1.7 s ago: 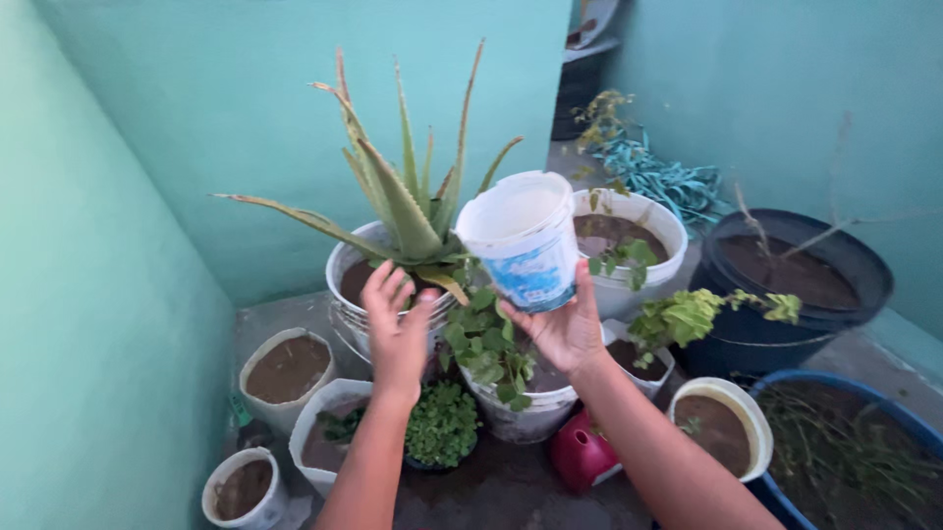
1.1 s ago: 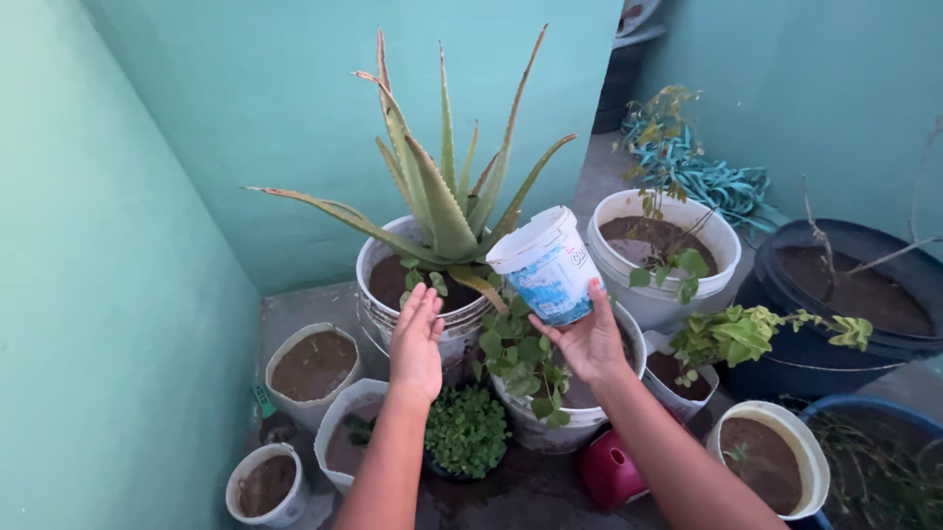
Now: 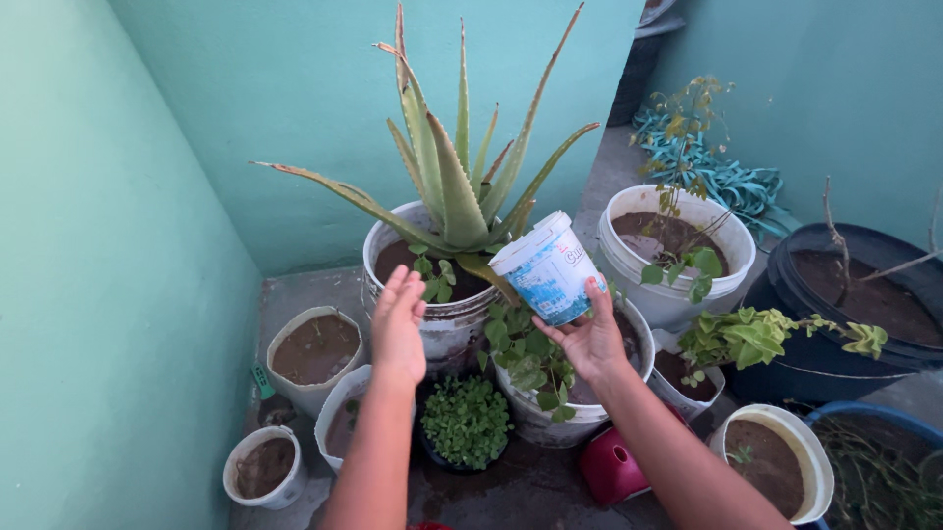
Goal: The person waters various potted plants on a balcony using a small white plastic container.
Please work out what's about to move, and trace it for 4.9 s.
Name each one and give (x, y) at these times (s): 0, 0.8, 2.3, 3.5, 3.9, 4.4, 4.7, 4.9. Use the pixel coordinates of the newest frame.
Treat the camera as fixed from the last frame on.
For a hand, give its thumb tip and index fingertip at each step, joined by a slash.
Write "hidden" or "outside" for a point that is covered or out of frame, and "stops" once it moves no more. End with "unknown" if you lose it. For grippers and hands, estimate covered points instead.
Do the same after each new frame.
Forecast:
left hand: (416, 285)/(405, 265) (439, 288)/(444, 270) (433, 283)/(436, 268) stops

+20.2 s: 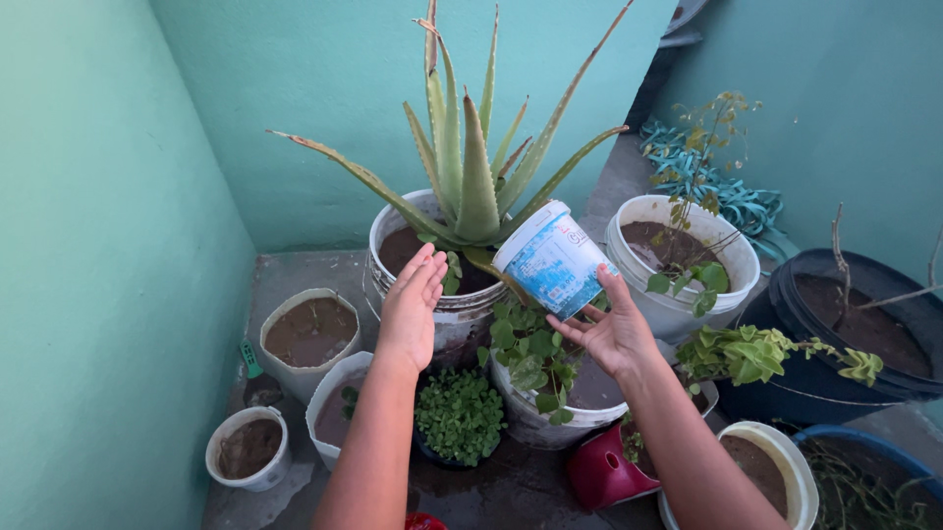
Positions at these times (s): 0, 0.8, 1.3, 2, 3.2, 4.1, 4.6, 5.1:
small white plastic tub with blue label: (554, 261) (550, 259) (550, 260) (552, 259) (538, 252) (538, 243) (554, 235) (639, 240)
left hand: (426, 263)/(430, 246) (426, 264)/(431, 246) (423, 263)/(427, 246) (382, 261)/(377, 244) (385, 255)/(385, 241) (373, 256)/(375, 240) (380, 261)/(381, 245) (442, 283)/(441, 262)
right hand: (602, 270)/(598, 275) (598, 270)/(598, 268) (598, 269)/(600, 269) (600, 270)/(602, 267) (583, 262)/(597, 254) (558, 257)/(605, 231) (591, 251)/(623, 234) (717, 270)/(709, 260)

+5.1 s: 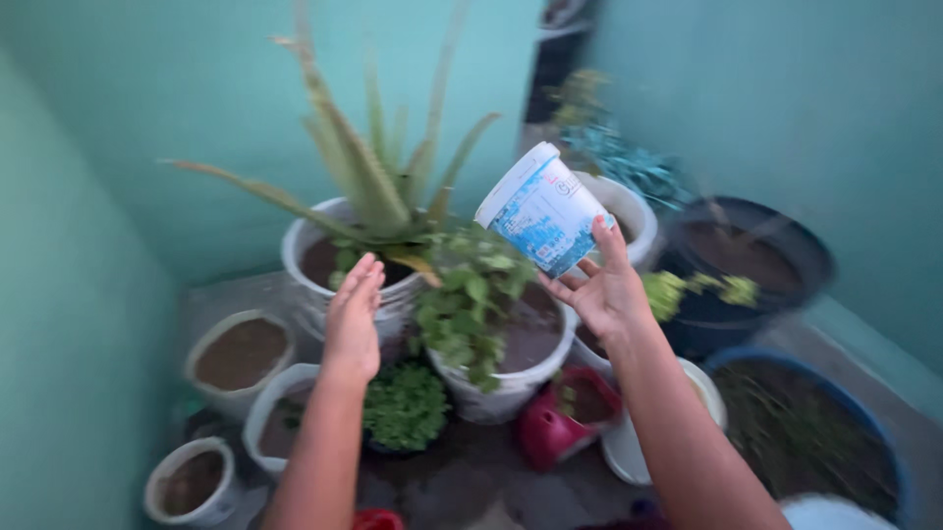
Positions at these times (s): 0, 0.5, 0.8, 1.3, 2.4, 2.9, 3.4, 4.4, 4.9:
small white plastic tub with blue label: (542, 211) outside outside outside (917, 433) (621, 174) (508, 167) (475, 184) (472, 180)
left hand: (370, 277)/(370, 259) (749, 382)/(750, 362) (823, 485)/(798, 449) (782, 456)/(749, 423) (617, 356)/(615, 325) (328, 289)/(326, 267) (330, 279)/(333, 259) (346, 273)/(353, 255) (354, 277)/(359, 258)
right hand: (605, 227)/(608, 221) outside outside outside outside/(888, 415) (685, 207)/(635, 176) (554, 181)/(529, 175) (505, 195)/(517, 197) (502, 189)/(513, 193)

